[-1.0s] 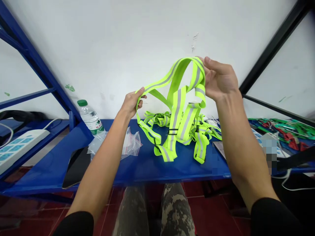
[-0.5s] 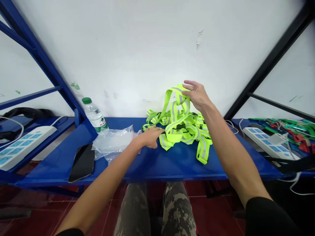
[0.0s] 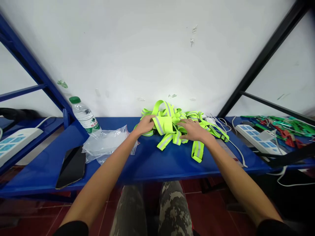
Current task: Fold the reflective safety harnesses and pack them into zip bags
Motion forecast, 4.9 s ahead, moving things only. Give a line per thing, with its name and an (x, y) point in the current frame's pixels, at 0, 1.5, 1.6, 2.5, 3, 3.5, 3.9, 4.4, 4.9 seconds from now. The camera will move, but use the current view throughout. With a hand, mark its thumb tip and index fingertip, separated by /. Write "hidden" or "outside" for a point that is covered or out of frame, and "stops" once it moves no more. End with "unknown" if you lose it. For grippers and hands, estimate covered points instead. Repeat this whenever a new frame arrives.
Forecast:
neon yellow reflective safety harness: (167, 123) (166, 119) (168, 121) (165, 127) stops
left hand: (155, 121)/(159, 124) (138, 97)/(137, 93) (147, 105)/(141, 98) (160, 123)/(157, 130) (162, 126)/(159, 132) (157, 126)/(156, 124) (158, 126)/(156, 122) (159, 127)/(157, 123) (163, 127)/(163, 123)
right hand: (182, 138)/(177, 125) (195, 106)/(195, 103) (186, 112)/(185, 105) (176, 125)/(174, 123) (166, 126)/(166, 125) (170, 124)/(167, 128) (169, 124)/(168, 130) (167, 126)/(166, 129) unknown

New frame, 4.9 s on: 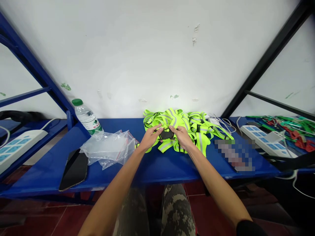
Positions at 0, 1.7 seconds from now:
left hand: (165, 128)/(165, 125) (115, 136)/(129, 124)

